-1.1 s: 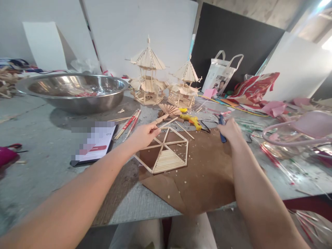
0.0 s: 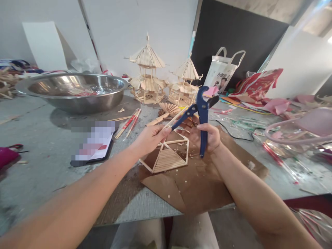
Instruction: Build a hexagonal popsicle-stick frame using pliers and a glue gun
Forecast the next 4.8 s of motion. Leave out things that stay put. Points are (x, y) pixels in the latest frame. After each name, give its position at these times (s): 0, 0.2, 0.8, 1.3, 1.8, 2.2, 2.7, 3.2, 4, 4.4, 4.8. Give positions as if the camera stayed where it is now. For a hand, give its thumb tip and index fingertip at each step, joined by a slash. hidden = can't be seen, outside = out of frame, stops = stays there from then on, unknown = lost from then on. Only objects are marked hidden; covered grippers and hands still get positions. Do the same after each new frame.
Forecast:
blue cutting pliers: (202, 112) (202, 115) (201, 114) (210, 116) (208, 120) (207, 121) (204, 124) (204, 123) (200, 128) stops
thin wooden stick: (175, 118) (180, 126) (177, 130) (182, 132) (183, 137) (183, 138) (183, 141) stops
left hand: (172, 130)/(164, 142) (173, 132)/(170, 142) (169, 134)/(165, 139) (164, 145)/(156, 147) (168, 150)/(154, 151) (166, 148)/(153, 150) (167, 147)/(163, 150) (169, 149)/(164, 151) stops
right hand: (196, 127)/(189, 122) (194, 125)/(191, 121) (189, 125)/(192, 123) (200, 125)/(202, 123) (201, 129)/(202, 127) (200, 131)/(203, 130) (198, 134)/(200, 132) (198, 135)/(201, 131) (200, 140)/(201, 138) stops

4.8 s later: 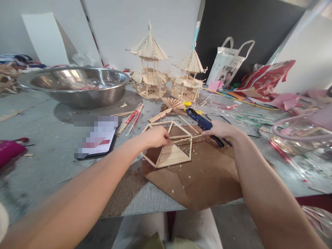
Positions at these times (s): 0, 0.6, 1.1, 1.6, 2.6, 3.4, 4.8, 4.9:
blue cutting pliers: (203, 123) (202, 110) (181, 123) (179, 124) (179, 125) (179, 125) (176, 127) (177, 127)
thin wooden stick: (186, 138) (174, 93) (186, 99) (185, 102) (186, 101) (184, 103) stops
left hand: (172, 144)/(168, 146) (164, 115)/(163, 122) (171, 121)/(168, 130) (172, 121)/(168, 131) (173, 121)/(168, 131) (172, 124)/(169, 132) (180, 128)/(175, 125) (180, 128)/(175, 125)
right hand: (203, 135)/(206, 133) (201, 123)/(201, 112) (187, 136)/(185, 122) (186, 137)/(184, 123) (184, 136)/(184, 129) (184, 135)/(186, 132) (180, 137)/(184, 134) (180, 137)/(183, 135)

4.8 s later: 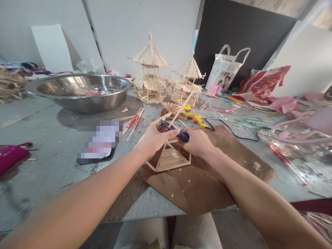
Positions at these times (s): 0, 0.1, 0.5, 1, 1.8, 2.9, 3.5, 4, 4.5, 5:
blue cutting pliers: (176, 131) (177, 131) (181, 126) (179, 127) stops
thin wooden stick: (182, 109) (182, 108) (189, 105) (188, 107) (193, 108) (191, 110) (189, 109) stops
left hand: (180, 132)/(175, 129) (180, 132)/(175, 129) (174, 127)/(170, 125) (170, 128)/(173, 127) (168, 127)/(169, 132) (171, 131)/(166, 138) stops
right hand: (180, 141)/(184, 138) (180, 141)/(183, 139) (184, 137)/(186, 134) (183, 139)/(184, 129) stops

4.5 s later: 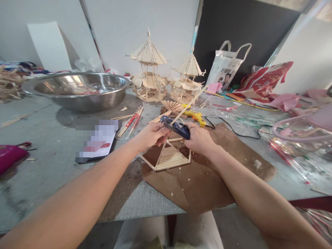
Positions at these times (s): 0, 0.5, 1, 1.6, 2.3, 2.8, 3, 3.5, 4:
blue cutting pliers: (178, 128) (178, 128) (178, 128) (180, 125) (209, 114) (231, 110) (238, 107) (224, 109) (225, 109)
thin wooden stick: (187, 107) (187, 106) (184, 107) (169, 125) (165, 126) (169, 129) (170, 129) (183, 138) (182, 137)
left hand: (173, 129)/(166, 137) (172, 128)/(166, 136) (173, 129)/(165, 138) (171, 127)/(166, 136) (166, 129)/(166, 132) (169, 132)/(166, 137) (170, 132)/(167, 136) (185, 147)/(184, 150) (185, 146)/(184, 148)
right hand: (185, 138)/(182, 127) (185, 139)/(183, 126) (185, 139)/(184, 132) (185, 136)/(187, 134) (206, 122)/(214, 121) (223, 115)/(222, 119) (227, 111)/(226, 115) (213, 114)/(207, 118) (215, 113)/(209, 112)

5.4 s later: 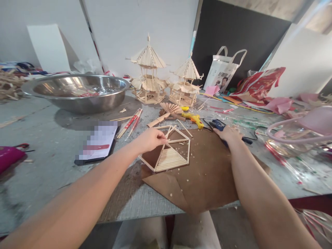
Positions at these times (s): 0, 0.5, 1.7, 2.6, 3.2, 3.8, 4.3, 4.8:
thin wooden stick: (169, 133) (173, 141) (171, 132) (173, 132) (173, 131) (170, 139) (169, 140) (169, 143)
left hand: (168, 142)/(165, 145) (169, 146)/(168, 147) (169, 134)/(171, 134) (173, 135)/(168, 141) (173, 134)/(167, 141) (169, 146)/(161, 150) (171, 145)/(164, 149) (167, 147)/(166, 150)
right hand: (213, 129)/(226, 128) (179, 138)/(176, 139) (176, 139)/(176, 141) (173, 139)/(173, 140) (179, 134)/(180, 138) (171, 144)/(171, 145) (171, 144)/(169, 144) (174, 146)/(170, 148)

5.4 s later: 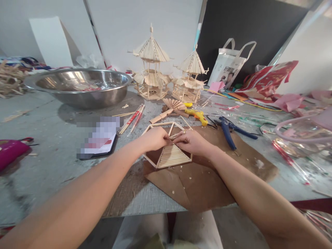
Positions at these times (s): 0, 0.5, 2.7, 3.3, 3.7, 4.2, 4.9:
blue cutting pliers: (227, 127) (227, 127) (223, 99) (198, 107) (212, 106) (184, 119) (182, 121)
thin wooden stick: (172, 140) (172, 141) (168, 110) (167, 112) (175, 123) (170, 113) (169, 117)
left hand: (169, 143)/(167, 148) (168, 145)/(168, 149) (165, 117)/(166, 118) (170, 118)/(170, 126) (177, 124)/(175, 129) (172, 121)/(172, 122) (173, 123)/(173, 130)
right hand: (177, 144)/(171, 146) (178, 145)/(171, 147) (215, 114)/(218, 108) (191, 131)/(187, 120) (194, 127)/(190, 119) (190, 132)/(189, 115) (189, 133)/(188, 118)

